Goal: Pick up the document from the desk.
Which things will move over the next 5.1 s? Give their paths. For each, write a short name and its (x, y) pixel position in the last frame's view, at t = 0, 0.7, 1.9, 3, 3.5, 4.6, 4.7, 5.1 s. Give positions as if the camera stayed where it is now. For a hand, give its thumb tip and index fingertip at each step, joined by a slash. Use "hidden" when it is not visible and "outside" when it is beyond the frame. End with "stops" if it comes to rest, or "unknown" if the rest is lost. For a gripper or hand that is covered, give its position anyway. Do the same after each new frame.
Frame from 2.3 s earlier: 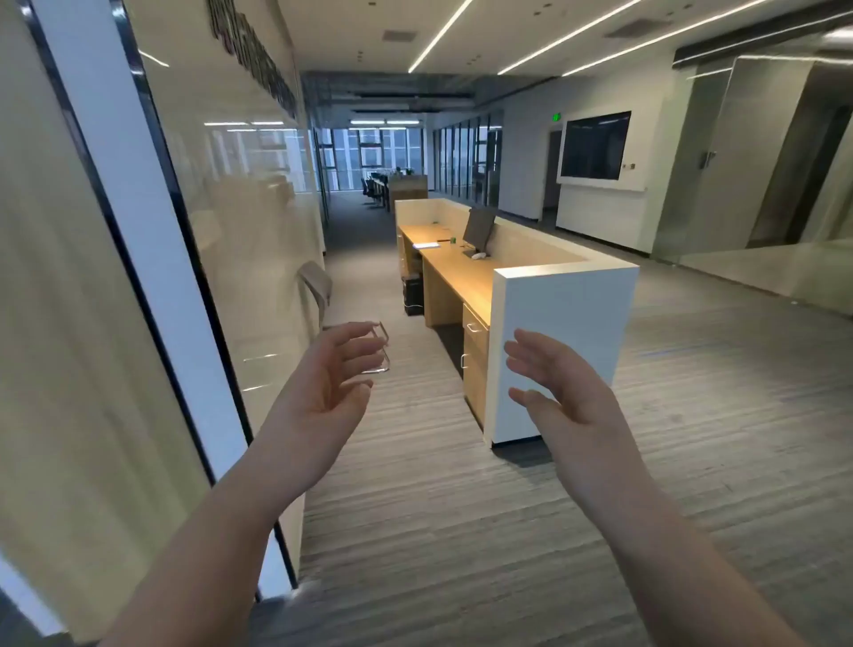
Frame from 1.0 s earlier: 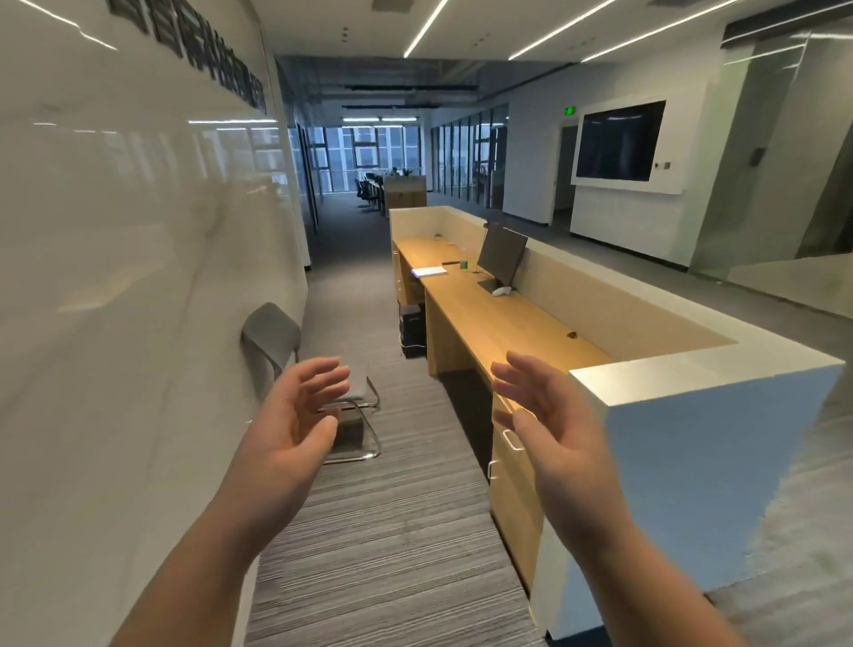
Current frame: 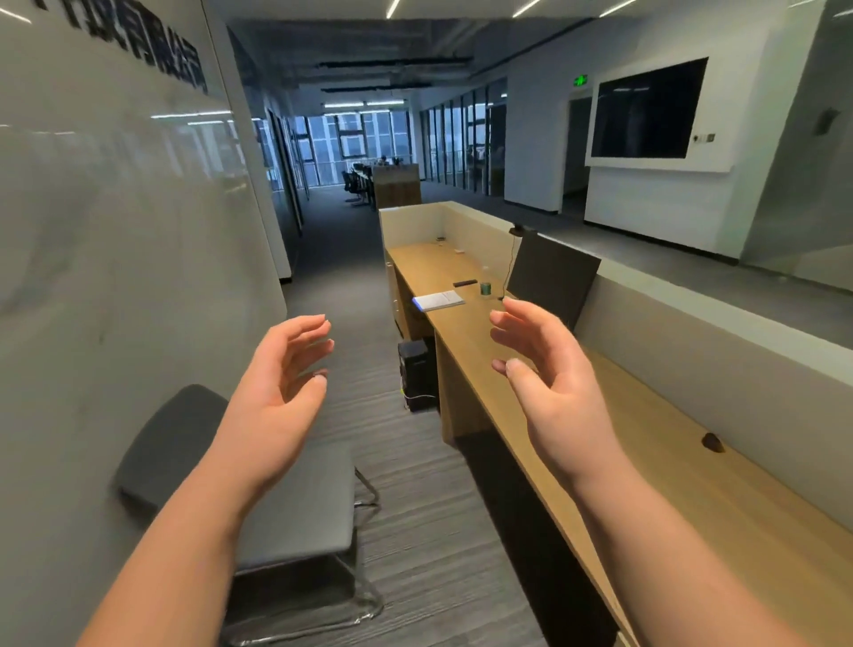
left hand: (321, 379)/(327, 319) (334, 256)/(335, 234) (408, 251)/(416, 244) (423, 289)/(421, 291) (423, 291)/(420, 290) (428, 285)/(435, 286) stops
right hand: (506, 358)/(502, 300) (411, 252)/(406, 233) (434, 263)/(436, 253) (428, 302)/(429, 305) (426, 307)/(426, 311) (430, 297)/(437, 303) (434, 290)/(442, 293) (434, 290)/(432, 292)

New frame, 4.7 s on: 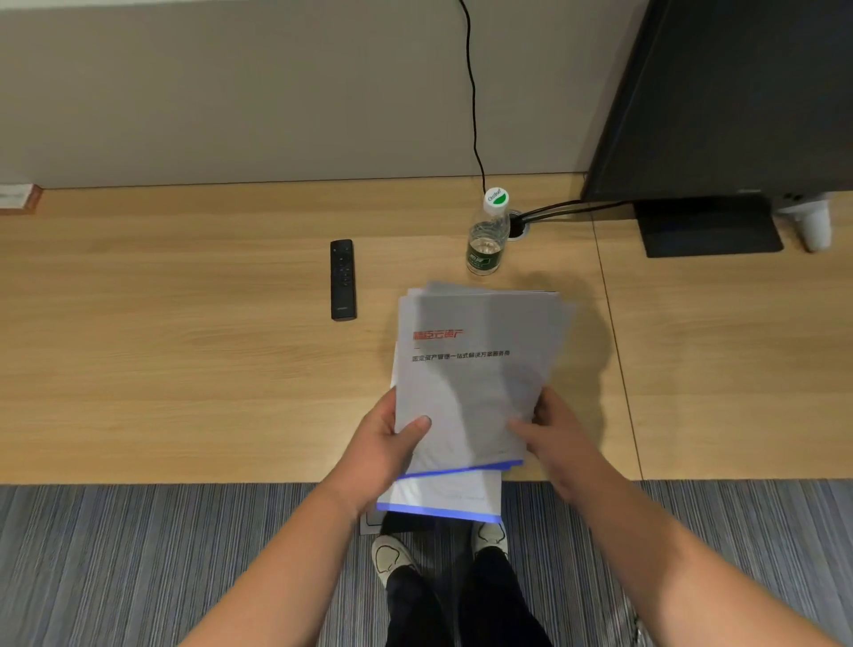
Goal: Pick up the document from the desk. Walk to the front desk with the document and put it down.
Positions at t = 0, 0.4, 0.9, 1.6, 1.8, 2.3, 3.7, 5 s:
stack of white brochures with blue stripe: (472, 380) (455, 403) (434, 363) outside hidden hidden hidden outside
left hand: (422, 422)/(429, 393) (401, 412)/(403, 404) (376, 412)/(382, 388) outside unknown
right hand: (506, 421)/(510, 391) (496, 418)/(488, 425) (490, 395)/(478, 368) outside unknown

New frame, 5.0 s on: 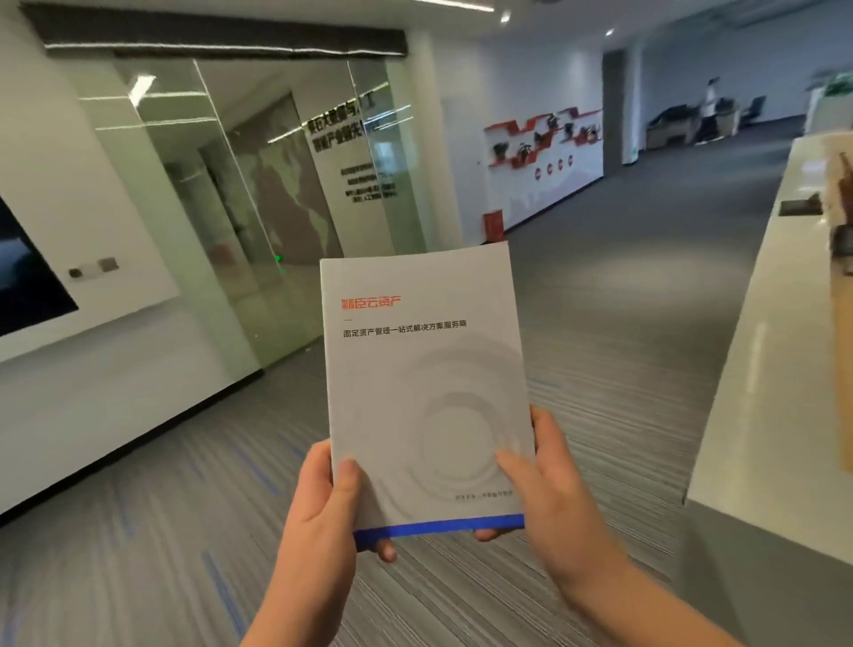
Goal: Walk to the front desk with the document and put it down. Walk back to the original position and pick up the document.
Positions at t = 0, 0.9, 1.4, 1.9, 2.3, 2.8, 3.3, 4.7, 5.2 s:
stack of white brochures with blue stripe: (426, 394) (490, 230) (629, 219) (708, 242) (727, 260) (742, 268) (757, 236) (732, 254) (689, 225)
left hand: (349, 451)/(376, 448) (451, 241)/(460, 243) (598, 224)/(606, 229) (689, 244)/(693, 252) (724, 264)/(726, 273) (724, 278)/(719, 281) (736, 252)/(736, 257) (733, 262)/(724, 260) (695, 218)/(704, 201)
right hand: (499, 447)/(492, 416) (493, 253)/(495, 238) (627, 246)/(633, 231) (692, 269)/(712, 262) (713, 286)/(717, 290) (725, 297)/(720, 301) (731, 276)/(750, 275) (718, 285)/(728, 292) (662, 251)/(678, 230)

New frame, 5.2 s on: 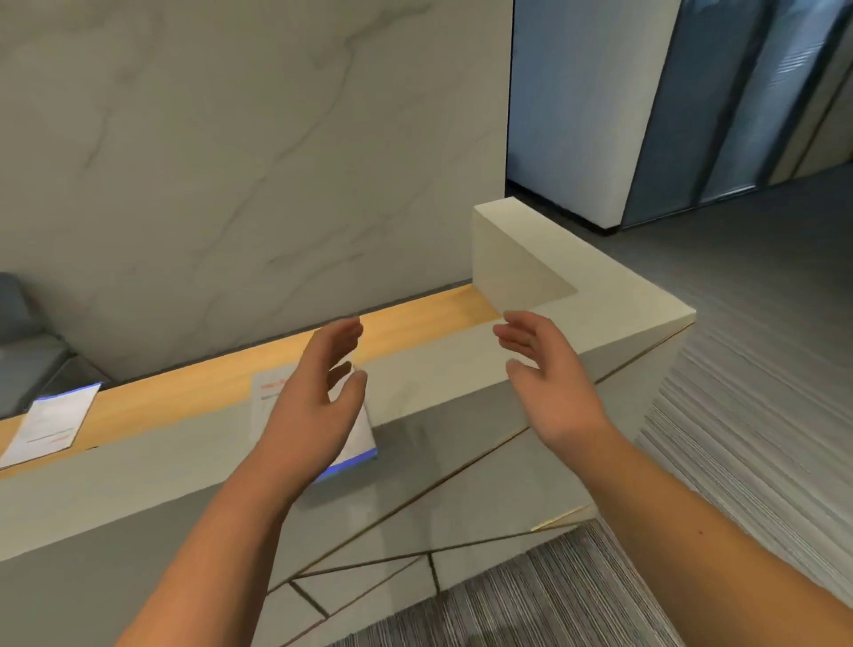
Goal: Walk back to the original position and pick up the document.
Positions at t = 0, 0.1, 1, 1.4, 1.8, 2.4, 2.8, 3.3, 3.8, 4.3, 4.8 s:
left hand: (355, 368)/(362, 318) (439, 352)/(459, 301) outside (834, 142)/(852, 113) (727, 121)/(739, 97) (543, 113)/(544, 95) (457, 123)/(452, 111) (380, 132)/(371, 121) (290, 154)/(277, 143) (181, 209)/(164, 202) (86, 305)/(67, 312)
right hand: (515, 365)/(499, 319) (610, 358)/(596, 309) outside outside (795, 105)/(790, 85) (570, 99)/(564, 83) (473, 108)/(467, 95) (375, 122)/(367, 111) (276, 146)/(263, 135) (156, 199)/(137, 195) (41, 283)/(16, 291)

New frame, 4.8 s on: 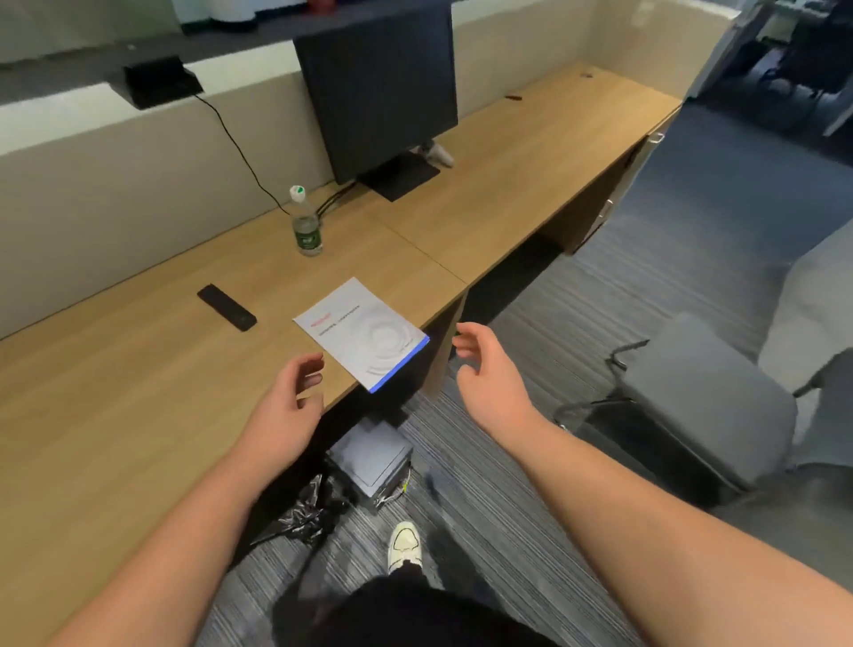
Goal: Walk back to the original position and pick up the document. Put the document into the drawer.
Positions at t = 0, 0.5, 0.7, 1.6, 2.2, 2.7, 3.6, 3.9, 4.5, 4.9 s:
single white brochure with blue stripe: (361, 334) (361, 334) (362, 327) (414, 59) (789, 17) (848, 2) outside (794, 16) (693, 64) (684, 116)
left hand: (313, 391)/(320, 356) (349, 375)/(355, 375) (370, 365)/(366, 372) (401, 104)/(399, 64) (723, 55)/(746, 20) (791, 23)/outside (815, 31)/(824, 18) (775, 32)/(785, 17) (712, 74)/(703, 65) (716, 119)/(702, 117)
right hand: (471, 374)/(456, 326) (430, 312)/(417, 302) (421, 317)/(417, 311) (479, 107)/(481, 74) (804, 78)/(827, 46) outside outside (821, 34)/(821, 25) (728, 64)/(722, 58) (708, 105)/(704, 108)

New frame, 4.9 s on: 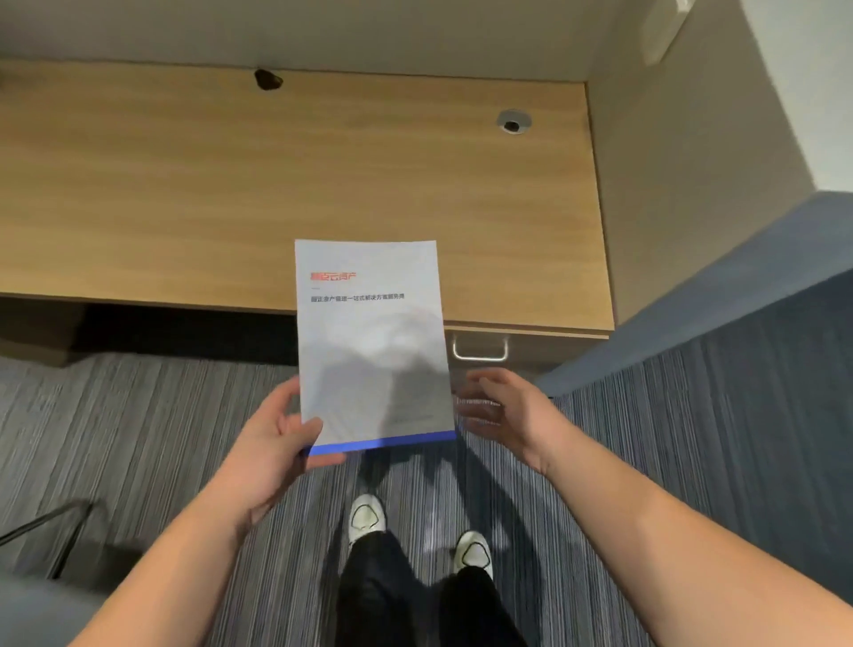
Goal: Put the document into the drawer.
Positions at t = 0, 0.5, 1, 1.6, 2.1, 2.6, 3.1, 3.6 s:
single white brochure with blue stripe: (373, 345) (344, 384) (355, 454) (422, 511) (473, 427) (477, 400) (476, 393) hidden
wooden drawer with metal handle: (493, 348) (491, 346) (486, 407) (491, 462) (491, 462) (491, 462) (482, 440) (484, 352)
left hand: (323, 424)/(327, 384) (293, 450)/(301, 414) (293, 521)/(306, 484) (361, 585)/(370, 541) (426, 468)/(437, 460) (411, 445)/(421, 439) (391, 426)/(409, 441) (381, 313)/(408, 342)
right hand: (479, 379)/(465, 377) (477, 357)/(464, 361) (477, 461)/(466, 457) (491, 546)/(482, 606) (519, 470)/(523, 477) (526, 443)/(518, 447) (536, 443)/(523, 446) (543, 322)/(530, 344)

